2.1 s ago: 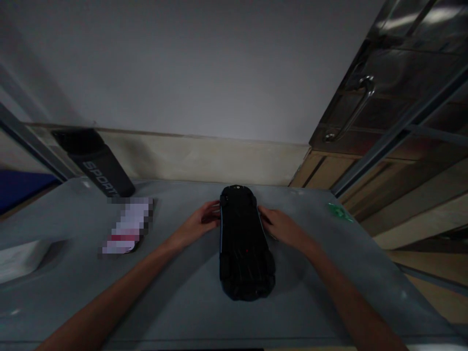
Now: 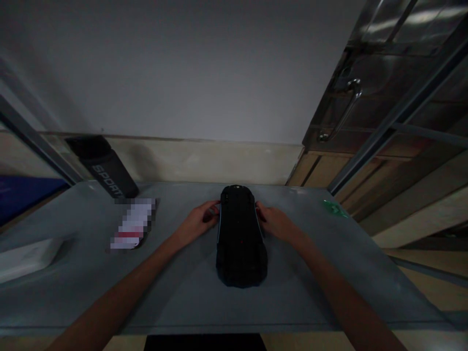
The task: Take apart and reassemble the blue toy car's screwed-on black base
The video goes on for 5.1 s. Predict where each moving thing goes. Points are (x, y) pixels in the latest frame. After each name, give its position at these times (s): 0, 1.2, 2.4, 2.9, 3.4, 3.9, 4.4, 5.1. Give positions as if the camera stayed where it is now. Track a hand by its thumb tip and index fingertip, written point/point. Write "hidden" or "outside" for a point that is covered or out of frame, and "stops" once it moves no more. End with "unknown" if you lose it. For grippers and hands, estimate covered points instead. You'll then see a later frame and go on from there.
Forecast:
small red-handled screwdriver: hidden hidden hidden (259, 214) (265, 204) (262, 200) stops
left hand: (218, 218)/(223, 204) (218, 217)/(223, 204) (217, 217)/(223, 206) (216, 214)/(215, 214) (218, 212)/(205, 220) (219, 212)/(219, 211) (221, 212)/(225, 210) (220, 212)/(225, 210)
right hand: (258, 218)/(253, 212) (259, 219)/(253, 213) (258, 219)/(253, 212) (258, 219)/(253, 214) (263, 205)/(258, 197) stops

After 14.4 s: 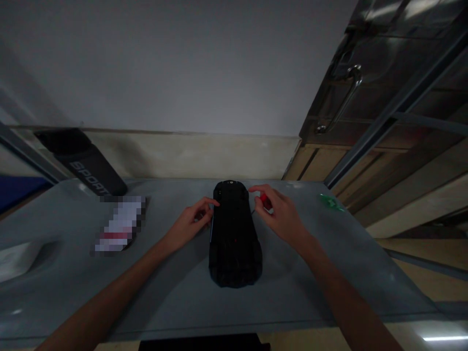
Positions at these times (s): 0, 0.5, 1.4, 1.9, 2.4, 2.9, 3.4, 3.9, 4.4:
small red-handled screwdriver: (262, 199) (262, 197) (261, 197) (261, 197) (262, 198) (261, 199) (271, 187) (220, 205) (215, 204)
right hand: (257, 199)/(248, 193) (255, 197)/(249, 190) (258, 198)/(251, 198) (257, 199)/(249, 197) (256, 198)/(251, 196) (255, 199)/(248, 195) (261, 188)/(260, 187) (214, 202)/(215, 204) (209, 199)/(214, 199)

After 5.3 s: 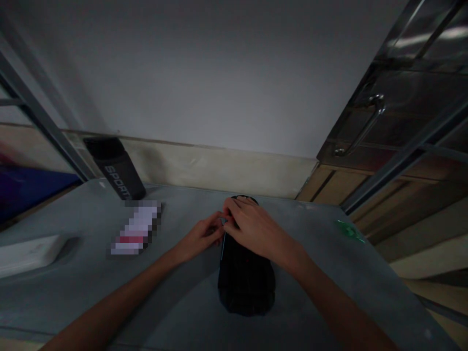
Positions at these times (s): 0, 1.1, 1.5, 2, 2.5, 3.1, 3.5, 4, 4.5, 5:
right hand: (226, 217)/(225, 218) (228, 217)/(222, 218) (229, 217)/(222, 217) (226, 220)/(221, 219) (228, 214)/(225, 211) (225, 218)/(220, 210) (228, 216)/(222, 212) (227, 218)/(220, 211) (228, 217)/(222, 213) (228, 219)/(223, 216)

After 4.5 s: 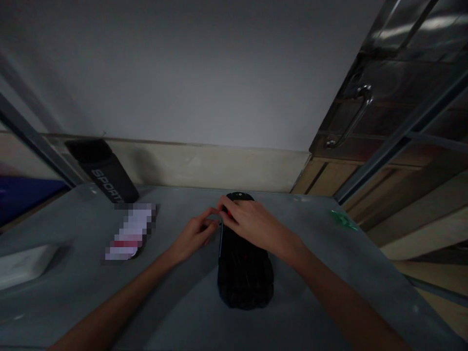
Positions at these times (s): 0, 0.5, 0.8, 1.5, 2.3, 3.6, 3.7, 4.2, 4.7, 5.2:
small red-handled screwdriver: (224, 211) (229, 216) (226, 212) (225, 214) (224, 210) (267, 226) stops
left hand: (220, 222)/(224, 219) (222, 227)/(226, 222) (223, 228)/(228, 221) (223, 228)/(228, 220) (223, 229)/(229, 220) (224, 231)/(221, 203) (224, 233)/(224, 205) (225, 237)/(230, 207) (225, 230)/(224, 208) (224, 229)/(224, 208)
right hand: (224, 215)/(218, 212) (224, 217)/(219, 215) (224, 215)/(218, 211) (223, 216)/(218, 213) (222, 215)/(217, 213) (261, 218)/(262, 218) (262, 217)/(263, 217) (242, 189)/(237, 196) (243, 185)/(240, 194) (237, 191)/(233, 189)

